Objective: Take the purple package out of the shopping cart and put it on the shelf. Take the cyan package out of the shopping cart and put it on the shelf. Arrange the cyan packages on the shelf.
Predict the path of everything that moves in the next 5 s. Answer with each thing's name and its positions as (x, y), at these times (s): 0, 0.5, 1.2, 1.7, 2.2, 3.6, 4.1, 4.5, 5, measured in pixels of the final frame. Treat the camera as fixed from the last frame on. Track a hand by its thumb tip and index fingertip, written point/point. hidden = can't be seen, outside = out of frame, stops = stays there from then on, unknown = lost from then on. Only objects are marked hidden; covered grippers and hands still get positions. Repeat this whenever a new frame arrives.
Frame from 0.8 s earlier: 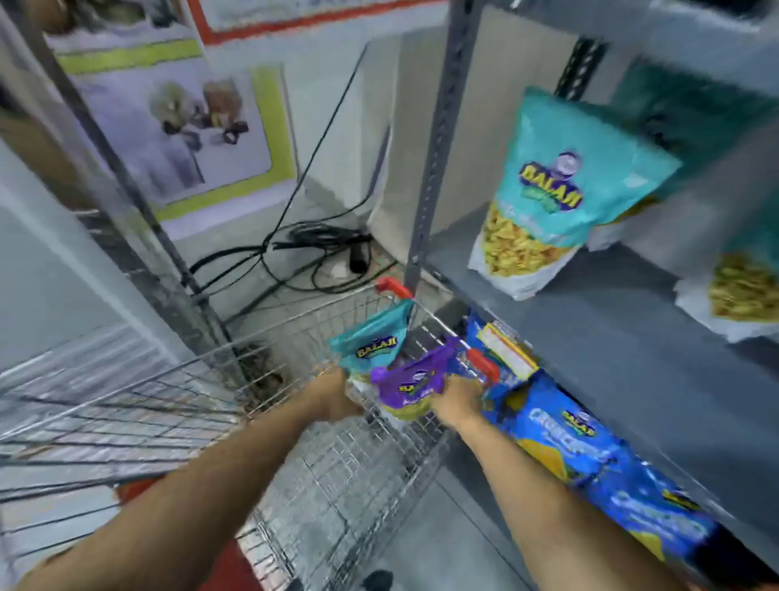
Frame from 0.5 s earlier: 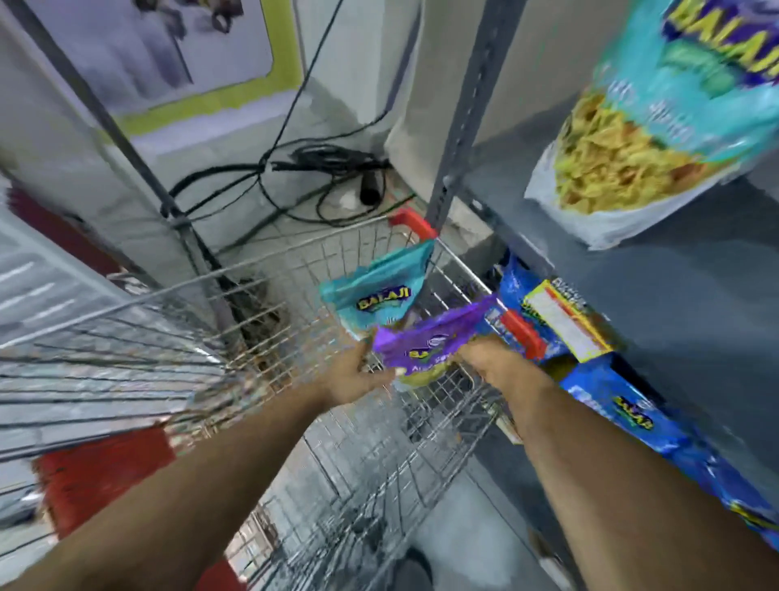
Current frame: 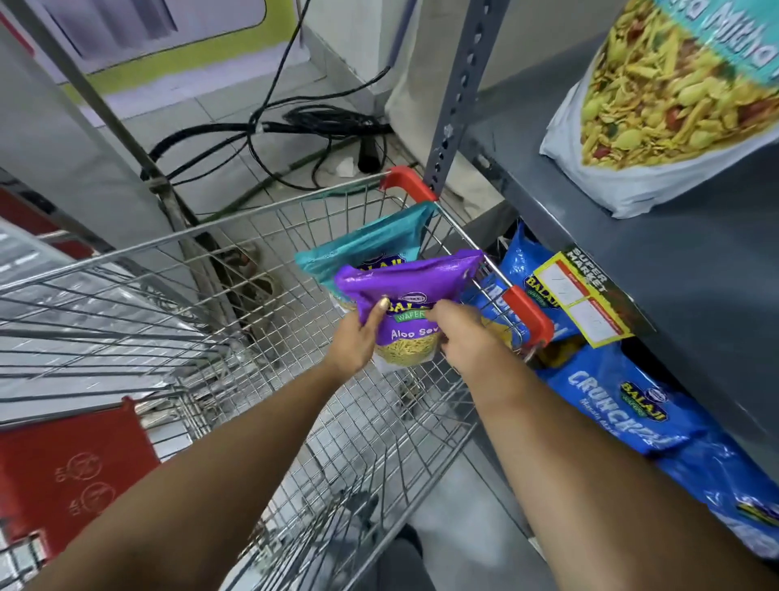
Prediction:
purple Balaji Aloo Sev package: (408, 307) (424, 265) outside outside hidden hidden outside stops
cyan Balaji Khatta Mitha package: (363, 250) (363, 250) (363, 250) (363, 250) (363, 250) (526, 319) outside outside outside
left hand: (385, 302)/(396, 308) (407, 192)/(410, 236) unknown
right hand: (425, 317)/(430, 315) (479, 252)/(461, 248) outside unknown

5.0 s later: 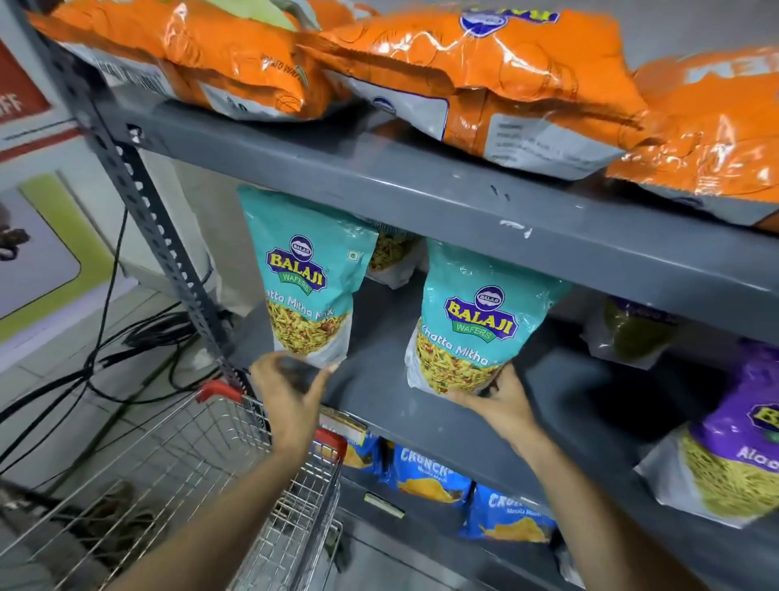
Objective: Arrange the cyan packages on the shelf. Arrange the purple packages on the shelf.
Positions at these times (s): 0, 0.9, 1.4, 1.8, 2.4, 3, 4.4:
purple Balaji Aloo Sev package: (728, 445) (728, 445) (728, 445) (728, 445) (728, 445) (711, 426) (681, 407)
cyan Balaji Khatta Mitha package: (475, 323) (487, 334) (489, 334) (496, 339) (498, 344) stops
left hand: (330, 367)/(295, 354) (343, 358)/(273, 323) (347, 360)/(271, 324) (343, 377)/(280, 345) (640, 511)/(613, 463) (721, 517)/(665, 442) (681, 502)/(625, 431)
right hand: (446, 398)/(476, 357) (449, 412)/(481, 373) (451, 414)/(484, 375) (453, 415)/(489, 375) (777, 548)/outside outside outside

